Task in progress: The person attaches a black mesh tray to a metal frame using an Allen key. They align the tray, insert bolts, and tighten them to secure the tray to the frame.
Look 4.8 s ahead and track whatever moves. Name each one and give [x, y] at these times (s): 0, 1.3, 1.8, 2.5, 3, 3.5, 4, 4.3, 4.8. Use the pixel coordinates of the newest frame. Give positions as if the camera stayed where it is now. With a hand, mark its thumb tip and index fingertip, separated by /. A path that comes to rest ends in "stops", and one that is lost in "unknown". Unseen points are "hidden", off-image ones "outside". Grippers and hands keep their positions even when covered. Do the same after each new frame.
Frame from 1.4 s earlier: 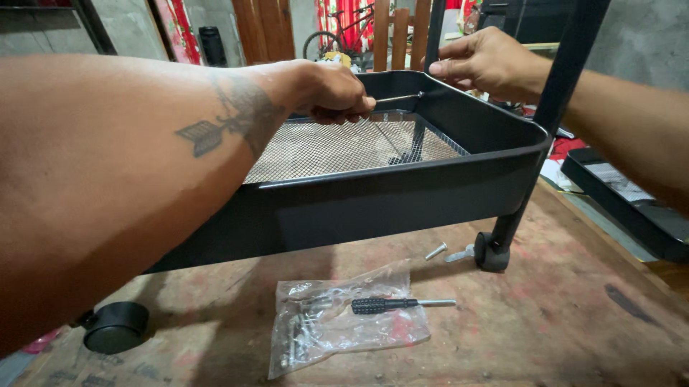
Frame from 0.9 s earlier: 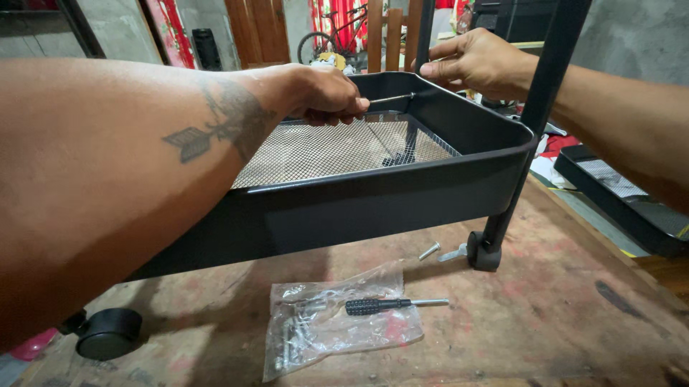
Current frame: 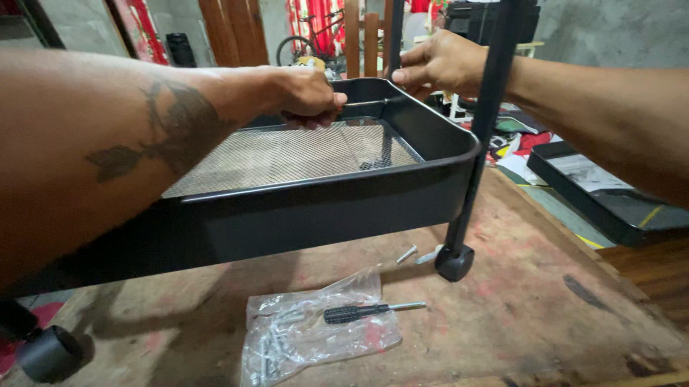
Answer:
black wheeled cart with mesh tray: [274, 183] [263, 188] [264, 201] [270, 184] [270, 198] [267, 204] [267, 190] [271, 189] [262, 199]
left hand: [349, 94]/[323, 124] [343, 103]/[324, 127] [333, 108]/[326, 111] [341, 92]/[329, 124] [347, 108]/[329, 127] [334, 113]/[321, 114] [348, 87]/[321, 107] [342, 105]/[329, 122] [345, 105]/[322, 127]

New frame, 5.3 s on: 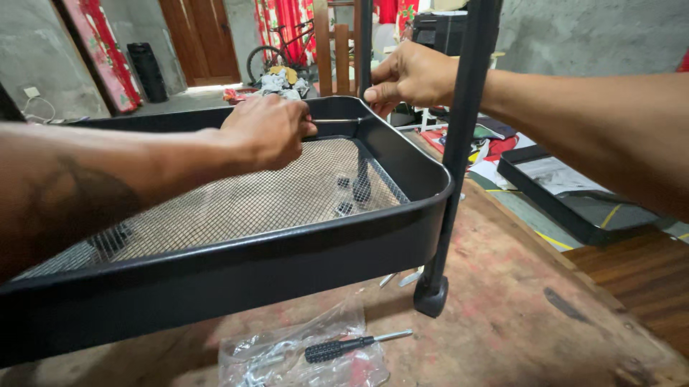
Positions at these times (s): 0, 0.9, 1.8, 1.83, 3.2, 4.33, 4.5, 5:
red-handled screwdriver: [314, 121] [314, 130] [311, 123] [312, 123] [313, 130] [300, 126] [299, 128] [316, 125]
left hand: [310, 129]/[297, 132] [320, 123]/[304, 147] [311, 130]/[301, 129] [313, 127]/[301, 129] [314, 131]/[289, 151] [320, 116]/[303, 144] [318, 122]/[298, 146] [328, 129]/[300, 141]

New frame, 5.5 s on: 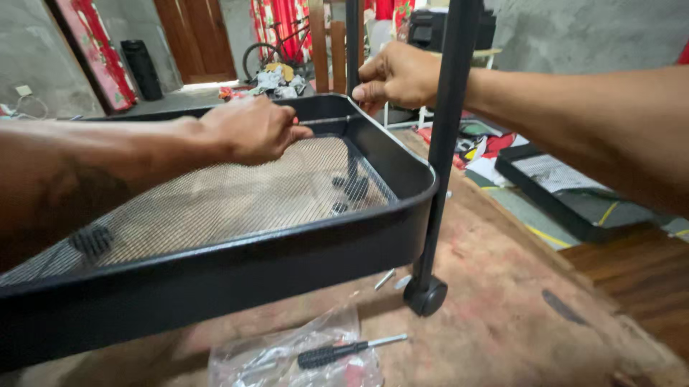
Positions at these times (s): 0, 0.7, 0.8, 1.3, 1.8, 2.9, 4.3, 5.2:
red-handled screwdriver: [299, 123] [290, 128] [291, 128] [295, 130] [295, 125] [171, 137] [242, 59] [147, 86]
small flat silver wrench: hidden hidden hidden hidden hidden [450, 108] [306, 95] [172, 88]
black wheeled cart with mesh tray: [226, 228] [229, 225] [227, 229] [223, 238] [221, 241] [260, 210] stops
left hand: [311, 134]/[283, 135] [299, 112]/[294, 141] [299, 120]/[295, 145] [303, 123]/[286, 146] [298, 125]/[280, 138] [195, 126]/[168, 157] [252, 58]/[262, 88] [114, 33]/[155, 55]
right hand: [356, 96]/[353, 101] [352, 96]/[354, 103] [351, 94]/[348, 99] [350, 97]/[347, 103] [347, 98]/[350, 104] [461, 70]/[441, 88] [328, 83]/[320, 82] [169, 118]/[180, 112]

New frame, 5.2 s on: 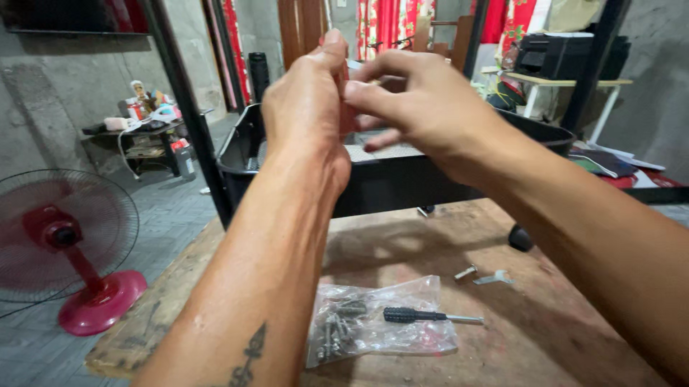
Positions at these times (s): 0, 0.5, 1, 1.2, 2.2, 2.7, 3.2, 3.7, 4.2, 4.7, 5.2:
red-handled screwdriver: [338, 65] [347, 74] [312, 149] [311, 141] [310, 153] [310, 155] [313, 155] [284, 165] [289, 169] [299, 167] [288, 167]
small flat silver wrench: [355, 68] [271, 102] [178, 190] [181, 192] [203, 202] [205, 194] [204, 191] [181, 195] [159, 199] [165, 197] [160, 201]
black wheeled cart with mesh tray: [393, 163] [393, 163] [393, 163] [393, 163] [393, 163] [393, 163] [393, 163] [412, 185] [414, 186] [416, 184] [407, 180]
left hand: [332, 25]/[349, 44] [239, 57]/[253, 58] [166, 200]/[173, 191] [177, 189]/[184, 201] [192, 212]/[196, 225] [201, 197]/[188, 208] [202, 191]/[193, 201] [190, 179]/[180, 201] [181, 172]/[179, 201] [188, 172]/[185, 199] [182, 172]/[181, 203]
right hand: [351, 88]/[350, 87] [360, 72]/[349, 88] [318, 143]/[323, 154] [318, 140]/[326, 151] [323, 153]/[327, 157] [324, 155]/[326, 155] [333, 150]/[329, 157] [288, 165]/[302, 161] [298, 166]/[302, 189] [305, 166]/[310, 191] [287, 166]/[302, 190]

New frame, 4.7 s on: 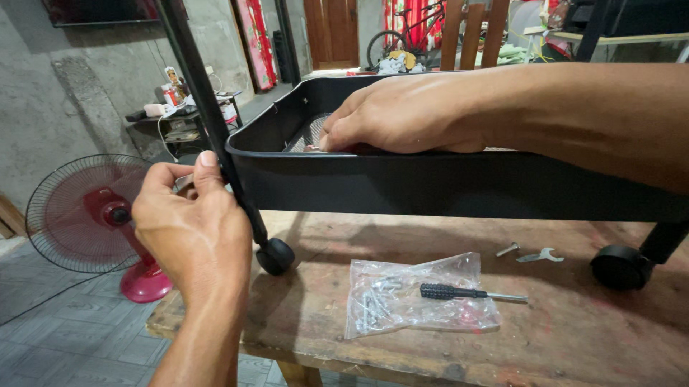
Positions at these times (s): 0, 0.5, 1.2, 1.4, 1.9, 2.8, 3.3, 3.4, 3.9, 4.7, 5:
red-handled screwdriver: [313, 148] [303, 148] [290, 149] [303, 150] [297, 142] [318, 138] [295, 147] [328, 148] [314, 154] [311, 144] [314, 147]
small flat silver wrench: [184, 182] [180, 186] [183, 187] [183, 187] [185, 184] [193, 181] [194, 183] [197, 181] [205, 179] [198, 179] [197, 177]
black wheeled cart with mesh tray: [436, 161] [427, 158] [423, 161] [423, 164] [424, 159] [430, 158] [430, 162] [433, 160] [444, 165] [449, 161] [453, 163]
left hand: [205, 157]/[204, 183] [200, 157]/[201, 187] [205, 158]/[208, 184] [201, 156]/[205, 181] [208, 155]/[208, 183] [213, 155]/[215, 184] [213, 156]/[216, 186] [213, 157]/[214, 186] [225, 152]/[222, 177] stops
right hand: [320, 147]/[325, 172] [301, 147]/[318, 172] [301, 148]/[307, 161] [307, 147]/[308, 165] [307, 152]/[308, 145] [322, 155]/[315, 143] [305, 147]/[314, 168] [309, 146]/[314, 174] [324, 163]/[319, 167] [326, 152]/[321, 149] [316, 143]/[332, 158]

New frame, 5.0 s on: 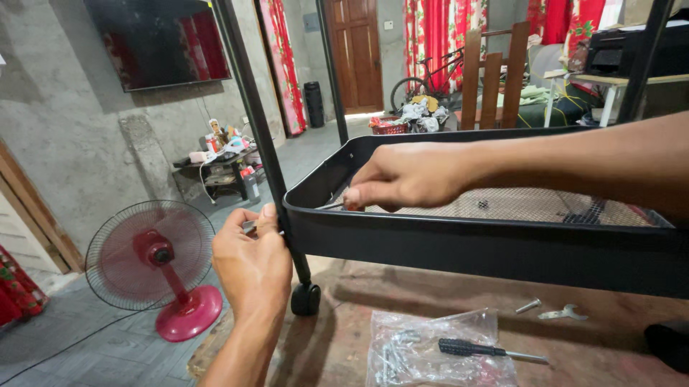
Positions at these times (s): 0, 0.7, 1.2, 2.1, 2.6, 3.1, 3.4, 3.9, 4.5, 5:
red-handled screwdriver: [349, 202] [350, 194] [349, 200] [352, 197] [355, 200] [366, 201] [358, 197] [358, 201] [364, 201] [349, 193]
small flat silver wrench: [249, 226] [250, 222] [253, 222] [252, 220] [252, 220] [257, 219] [258, 217] [258, 216] [263, 219] [265, 222]
right hand: [351, 200]/[365, 211] [354, 205]/[361, 201] [348, 208]/[361, 202] [358, 207]/[363, 192] [355, 208]/[357, 203] [354, 189]/[369, 205] [368, 203]/[369, 197] [362, 210]/[362, 198] [348, 189]/[367, 205] [351, 198]/[353, 192]

